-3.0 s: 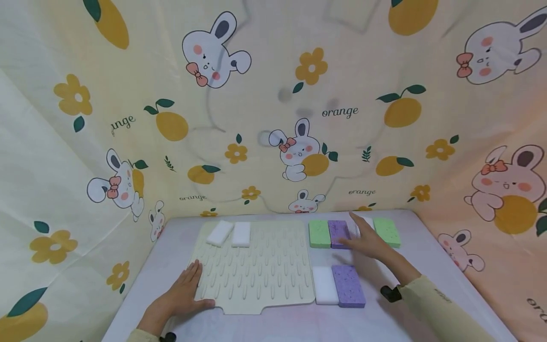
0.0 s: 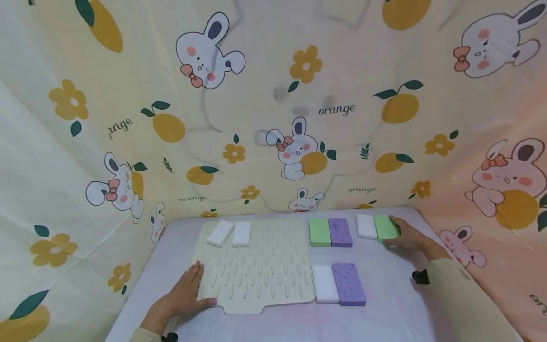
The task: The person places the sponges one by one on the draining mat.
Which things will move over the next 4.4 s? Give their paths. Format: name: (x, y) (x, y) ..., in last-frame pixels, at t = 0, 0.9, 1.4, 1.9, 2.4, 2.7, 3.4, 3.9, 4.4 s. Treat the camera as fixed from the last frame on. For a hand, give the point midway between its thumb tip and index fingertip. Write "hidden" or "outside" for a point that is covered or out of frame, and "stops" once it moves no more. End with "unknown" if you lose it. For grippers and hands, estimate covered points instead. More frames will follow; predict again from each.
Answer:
green sponge: (385, 227) (386, 224) (377, 221) (357, 220) (340, 221) (331, 221) (311, 222) (298, 222) (287, 223)
right hand: (392, 229) (393, 225) (383, 221) (362, 220) (346, 221) (338, 222) (317, 222) (305, 223) (295, 223)

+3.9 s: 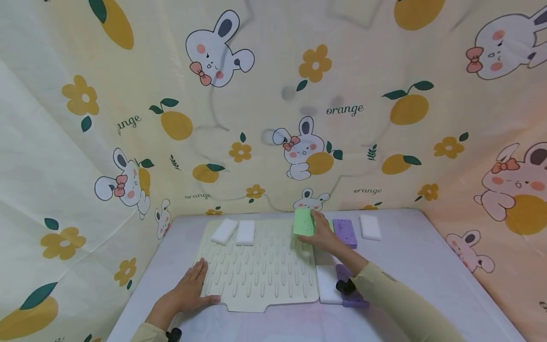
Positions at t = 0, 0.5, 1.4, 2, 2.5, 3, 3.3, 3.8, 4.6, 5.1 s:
green sponge: (303, 222) (292, 223) (276, 225) (267, 229) stops
right hand: (310, 223) (300, 223) (283, 226) (274, 228) (273, 229) (273, 229) (274, 229) (285, 229) (315, 228) (332, 227)

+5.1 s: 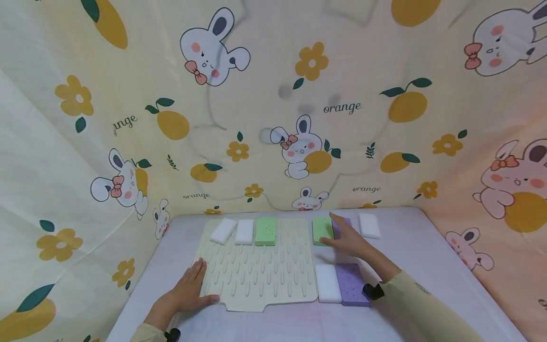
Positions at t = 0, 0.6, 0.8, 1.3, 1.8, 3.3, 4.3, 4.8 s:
right hand: (331, 226) (354, 224) (362, 223) (374, 222) (376, 223) (375, 224) (378, 218) (368, 218)

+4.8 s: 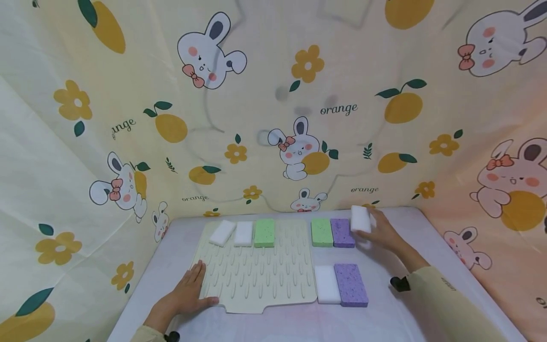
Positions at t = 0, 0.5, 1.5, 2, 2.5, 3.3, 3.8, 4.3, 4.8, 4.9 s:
white sponge: (361, 219) (348, 221) (323, 223) (313, 223) (301, 224) (289, 227) (286, 230) stops
right hand: (366, 218) (355, 220) (330, 221) (319, 221) (307, 224) (296, 227) (292, 229) (293, 231) (297, 229) (298, 229)

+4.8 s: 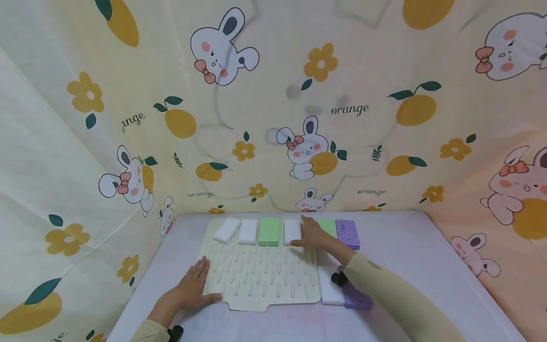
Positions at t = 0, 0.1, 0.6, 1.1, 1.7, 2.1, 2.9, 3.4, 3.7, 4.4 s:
purple sponge: (357, 297) (357, 297) (357, 297) (357, 297) (357, 297) (357, 297) (357, 297) (357, 297) (356, 284) (358, 278)
right hand: (302, 229) (304, 229) (316, 233) (331, 244) (356, 263) (362, 273) (361, 280) (363, 282) (364, 283) (367, 277)

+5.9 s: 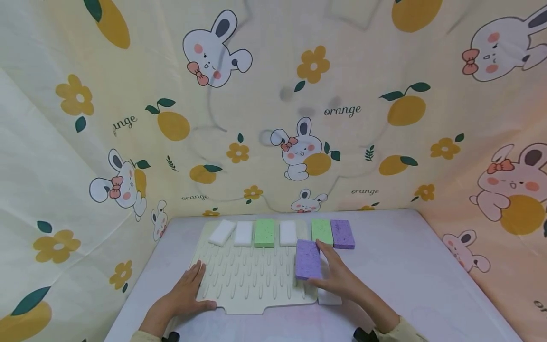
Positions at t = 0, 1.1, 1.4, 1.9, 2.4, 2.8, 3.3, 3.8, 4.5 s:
purple sponge: (308, 260) (277, 262) (271, 262) (260, 263) (250, 265) (239, 267) (230, 268) (224, 269) (220, 272)
right hand: (317, 260) (288, 261) (281, 261) unknown

